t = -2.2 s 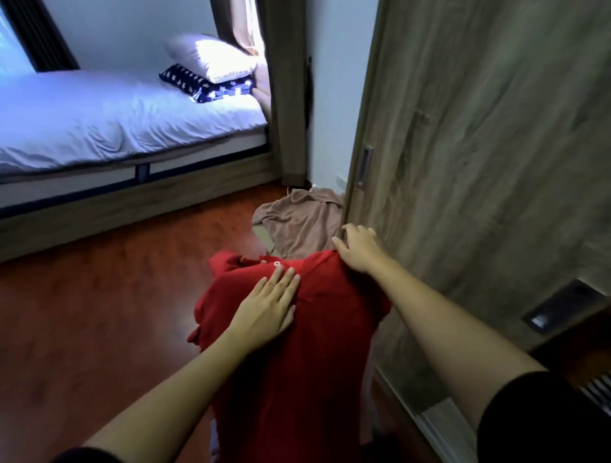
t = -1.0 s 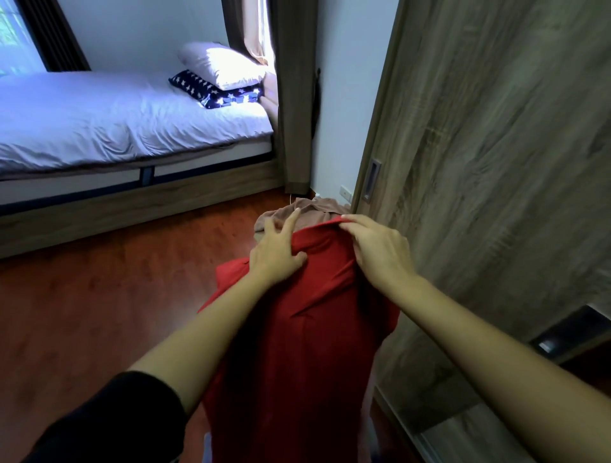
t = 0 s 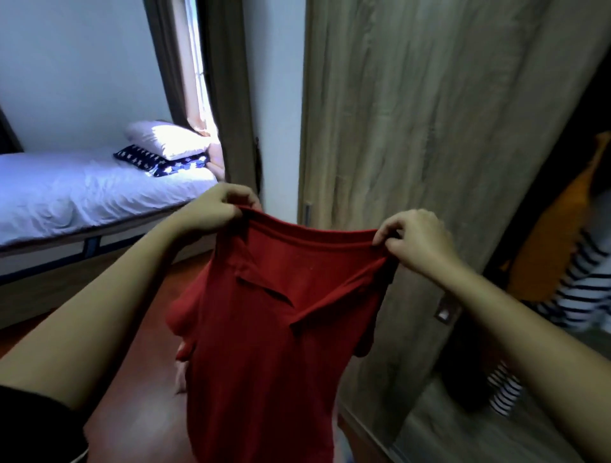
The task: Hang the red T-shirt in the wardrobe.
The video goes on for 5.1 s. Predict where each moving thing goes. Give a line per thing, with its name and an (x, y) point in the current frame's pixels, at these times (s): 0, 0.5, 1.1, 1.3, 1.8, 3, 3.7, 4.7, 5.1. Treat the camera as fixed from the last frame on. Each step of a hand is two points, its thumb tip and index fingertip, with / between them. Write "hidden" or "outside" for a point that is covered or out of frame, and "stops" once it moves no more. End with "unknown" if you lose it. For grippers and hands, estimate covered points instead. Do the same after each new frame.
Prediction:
red shirt with yellow collar trim: (272, 344) outside outside outside outside outside outside outside outside
left hand: (237, 221)/(257, 221) (542, 145)/(478, 182) outside outside outside outside outside (547, 280)/(576, 284) outside
right hand: (392, 240)/(369, 241) outside outside outside outside outside outside outside outside

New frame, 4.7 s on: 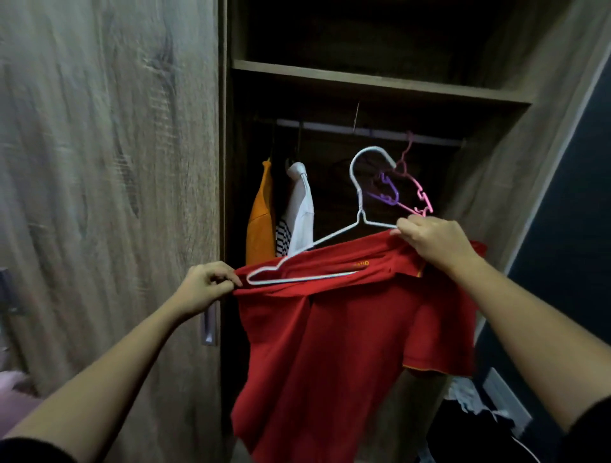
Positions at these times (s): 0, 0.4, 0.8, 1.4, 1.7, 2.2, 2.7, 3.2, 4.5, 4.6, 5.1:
red shirt with yellow collar trim: (339, 339) (315, 345) (313, 348) (286, 333) (296, 336) (316, 337) (300, 355) (341, 383) (330, 246) (331, 248) (340, 290)
white wire hanger: (361, 239) (331, 225) (338, 224) (299, 202) (308, 201) (345, 206) (361, 239) (371, 213) (333, 157) stops
left hand: (233, 284)/(244, 282) (287, 263)/(286, 258) (283, 232)/(260, 234) (242, 205)/(238, 205) (254, 201)/(248, 203) (243, 237)/(235, 247) (265, 269)/(258, 274) (347, 286)/(343, 300) (308, 188)/(300, 171) (309, 186)/(300, 170) (278, 202)/(266, 190)
right hand: (395, 236)/(407, 232) (360, 222)/(368, 232) (369, 217)/(368, 215) (387, 243)/(390, 228) (354, 232)/(367, 186) (344, 187)/(342, 204) (328, 223)/(343, 233) (361, 223)/(356, 227) (334, 170)/(333, 170) (333, 169)/(335, 170) (310, 173)/(311, 164)

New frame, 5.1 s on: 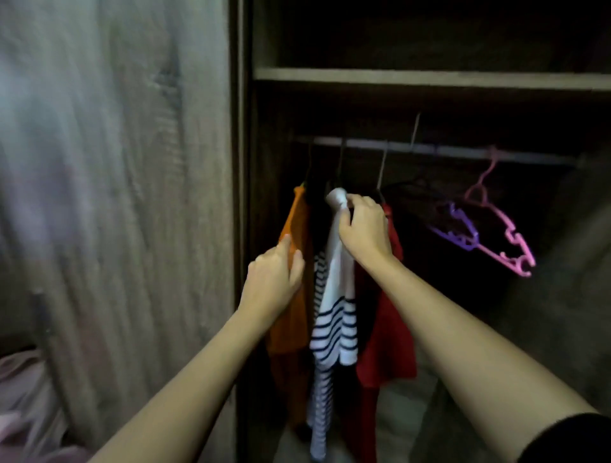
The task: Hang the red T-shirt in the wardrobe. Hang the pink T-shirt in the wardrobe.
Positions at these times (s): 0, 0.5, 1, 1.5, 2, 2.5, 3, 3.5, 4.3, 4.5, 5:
left hand: (300, 249)/(288, 230) outside outside outside outside outside outside outside outside outside outside
right hand: (347, 208)/(350, 196) (77, 373)/(97, 362) outside outside outside outside outside outside outside outside (39, 301)/(6, 304)

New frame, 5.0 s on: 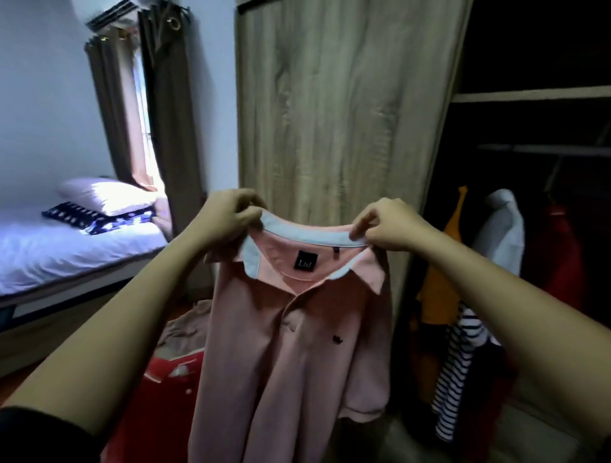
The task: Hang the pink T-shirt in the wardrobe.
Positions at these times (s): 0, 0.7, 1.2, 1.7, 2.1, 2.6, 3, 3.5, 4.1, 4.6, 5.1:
pink collared shirt: (291, 348) (514, 348) outside outside outside outside outside (609, 415) outside outside outside
purple plastic hanger: hidden outside outside outside outside (600, 264) (536, 270) (527, 302) (566, 267) outside outside
left hand: (260, 210)/(267, 208) (468, 209)/(454, 220) (603, 209)/(565, 240) outside outside (574, 260)/(575, 254) (496, 260)/(506, 268) (495, 289)/(498, 297) (533, 275)/(527, 261) (508, 322)/(503, 323) (498, 262)/(494, 262)
right hand: (371, 232)/(351, 233) outside/(593, 270) outside outside outside outside outside outside/(578, 275) outside outside outside

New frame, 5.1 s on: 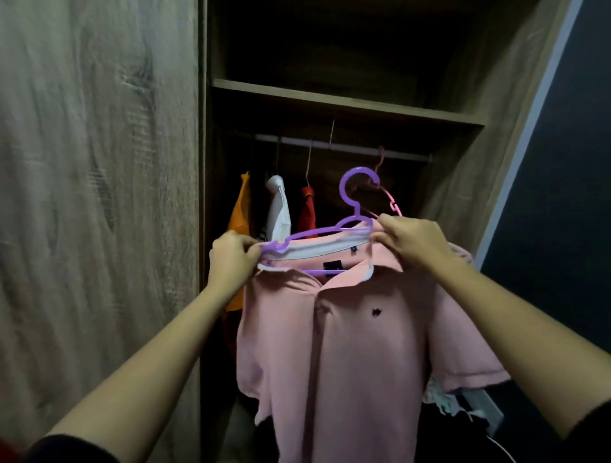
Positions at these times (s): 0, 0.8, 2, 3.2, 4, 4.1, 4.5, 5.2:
pink collared shirt: (348, 348) (301, 329) (293, 323) (296, 331) (363, 321) (369, 313) (364, 256) (343, 241)
purple plastic hanger: (353, 239) (323, 223) (286, 206) (325, 221) (367, 205) (366, 204) (356, 183) (340, 164)
left hand: (259, 242)/(259, 243) (248, 200)/(231, 224) (245, 218)/(247, 206) (239, 237)/(238, 243) (343, 244)/(341, 236) (337, 226)/(328, 217) (322, 220)/(313, 198) (319, 216)/(311, 190)
right hand: (371, 235)/(386, 231) (370, 228)/(374, 231) (392, 256)/(394, 232) (321, 209)/(336, 223) (364, 215)/(355, 218) (364, 212)/(356, 219) (355, 193)/(354, 198) (337, 170)/(338, 173)

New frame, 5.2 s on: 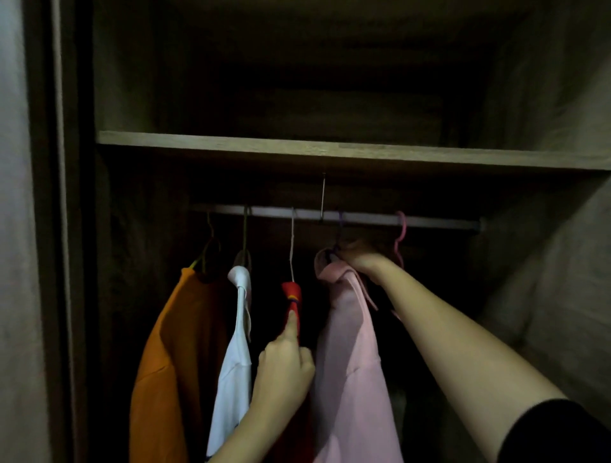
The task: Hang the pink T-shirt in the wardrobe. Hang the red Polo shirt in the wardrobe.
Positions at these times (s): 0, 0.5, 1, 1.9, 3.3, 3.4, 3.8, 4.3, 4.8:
pink collared shirt: (351, 377) (353, 339) stops
pink plastic hanger: (399, 250) (399, 250) (399, 250) (399, 250) (399, 250) (399, 250) (399, 250) (405, 293) (409, 285)
left hand: (302, 344)/(289, 295) (216, 361)/(212, 323) unknown
right hand: (336, 252)/(339, 255) (312, 272)/(307, 266) outside unknown

